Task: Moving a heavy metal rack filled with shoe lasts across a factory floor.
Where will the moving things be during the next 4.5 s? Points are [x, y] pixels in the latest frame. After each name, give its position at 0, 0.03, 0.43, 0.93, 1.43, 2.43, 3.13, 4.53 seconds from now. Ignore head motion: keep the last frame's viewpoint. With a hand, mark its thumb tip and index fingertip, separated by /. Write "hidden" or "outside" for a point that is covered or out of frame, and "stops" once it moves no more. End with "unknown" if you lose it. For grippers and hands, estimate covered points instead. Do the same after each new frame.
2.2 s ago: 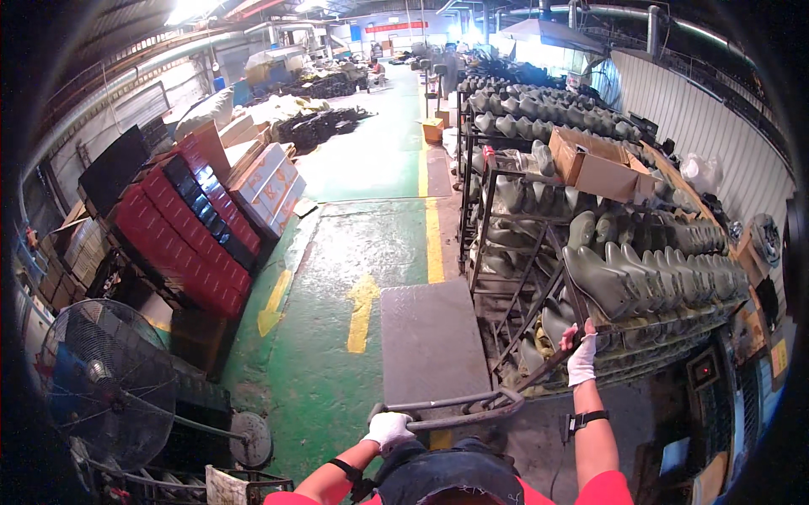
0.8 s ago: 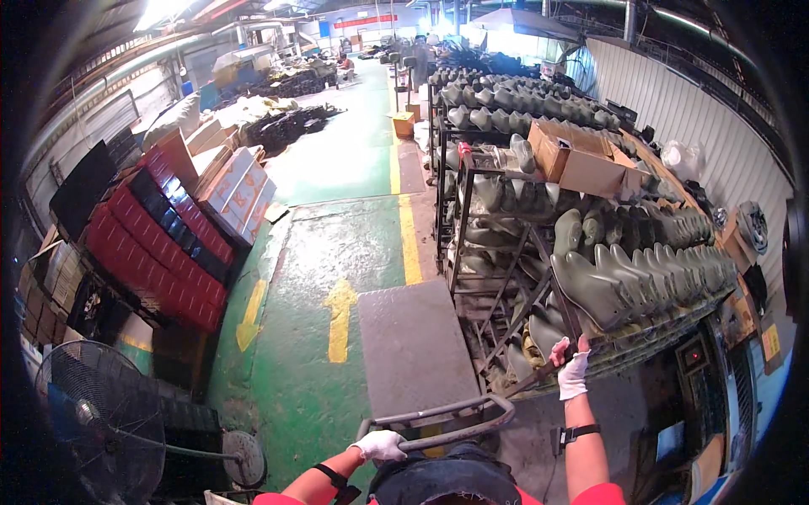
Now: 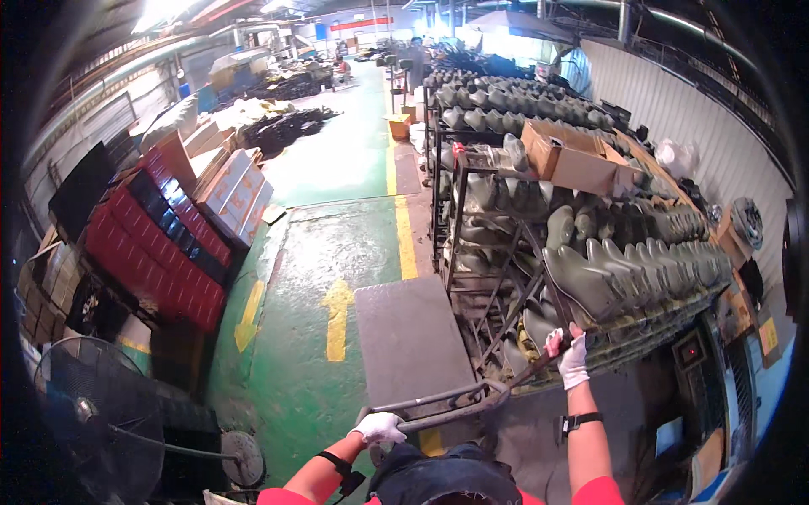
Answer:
left hand: [403, 440]/[401, 432] [402, 440]/[399, 432] [404, 440]/[403, 432] [405, 445]/[403, 437] [406, 446]/[402, 439] [407, 427]/[402, 419] [406, 417]/[404, 407] [404, 440]/[401, 433]

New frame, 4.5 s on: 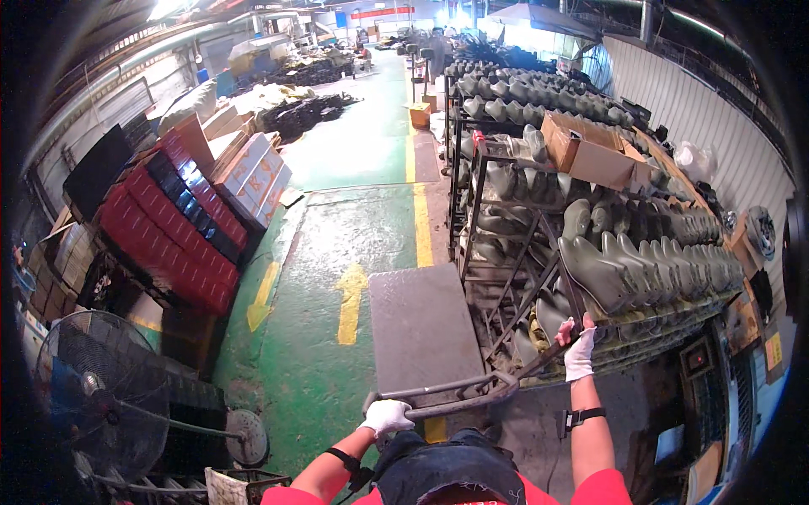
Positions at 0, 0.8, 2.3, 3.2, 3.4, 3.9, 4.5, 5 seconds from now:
gray platform cart: [423, 333] [423, 322] [421, 307] [422, 322] [423, 328] [426, 334] [425, 334] [424, 328]
left hand: [410, 424]/[407, 417] [413, 422]/[408, 414] [414, 381]/[411, 372] [414, 405]/[410, 396] [413, 414]/[409, 405] [410, 428]/[407, 420] stops

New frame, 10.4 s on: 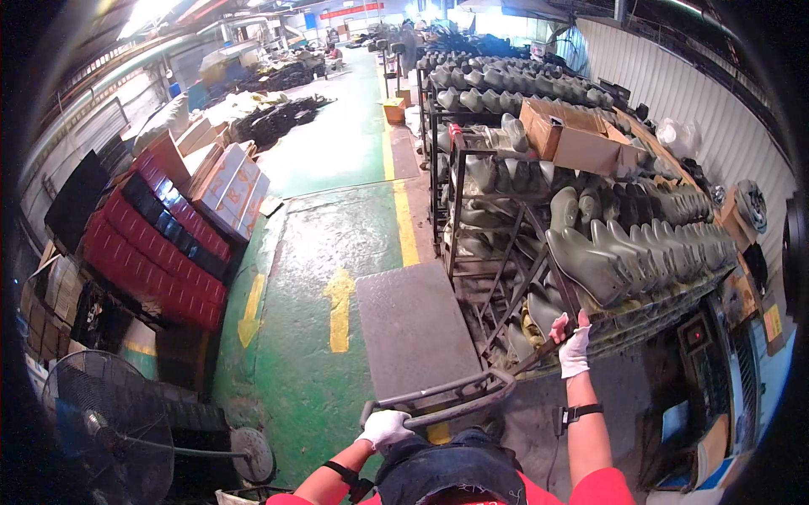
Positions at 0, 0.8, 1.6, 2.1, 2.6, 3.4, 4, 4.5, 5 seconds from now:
gray platform cart: [415, 332] [413, 331] [429, 335] [444, 347] [426, 336] [410, 332] stops
right hand: [588, 309]/[561, 327] [588, 308]/[561, 326] [582, 305]/[557, 321] [574, 304]/[547, 319] [578, 306]/[554, 322] [586, 307]/[570, 336] [586, 308]/[569, 337] [585, 304]/[567, 333] [584, 302]/[567, 331]

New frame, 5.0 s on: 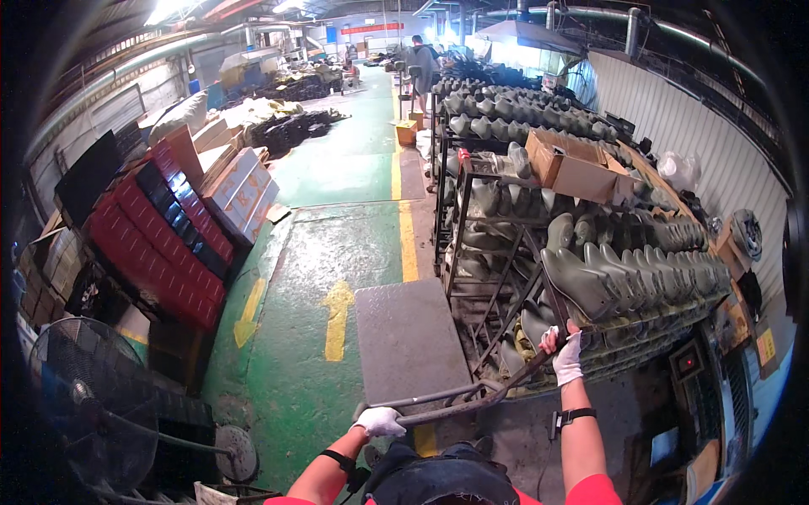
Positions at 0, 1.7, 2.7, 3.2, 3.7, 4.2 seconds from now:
gray platform cart: [411, 345] [408, 335] [408, 334] [408, 346] [411, 358] [410, 366]
left hand: [402, 433]/[400, 425] [404, 431]/[398, 428] [404, 415]/[401, 408] [404, 427]/[401, 419] [403, 446]/[399, 436] [405, 463]/[398, 457]

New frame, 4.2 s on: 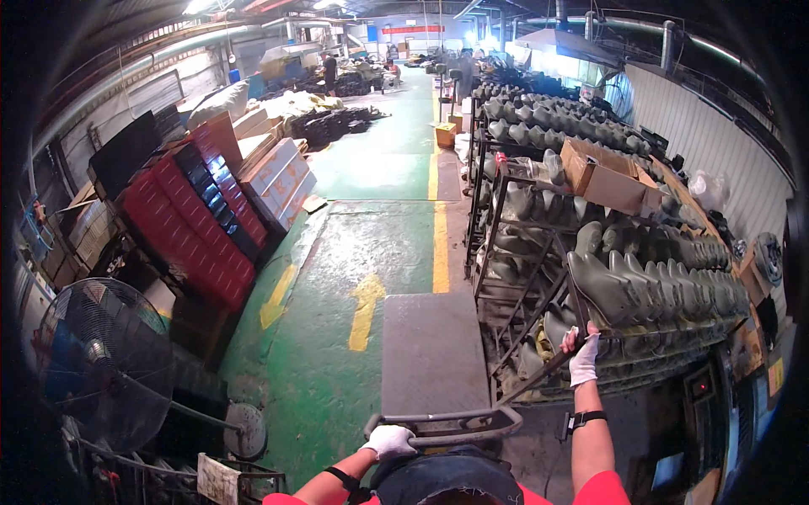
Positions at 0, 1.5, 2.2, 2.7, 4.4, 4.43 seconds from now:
gray platform cart: [434, 357] [435, 344] [437, 331] [436, 318] stops
left hand: [416, 452]/[409, 446] [415, 449]/[415, 444] [418, 421]/[415, 414] [418, 397]/[418, 387] [425, 398]/[421, 393] [425, 398]/[421, 394]

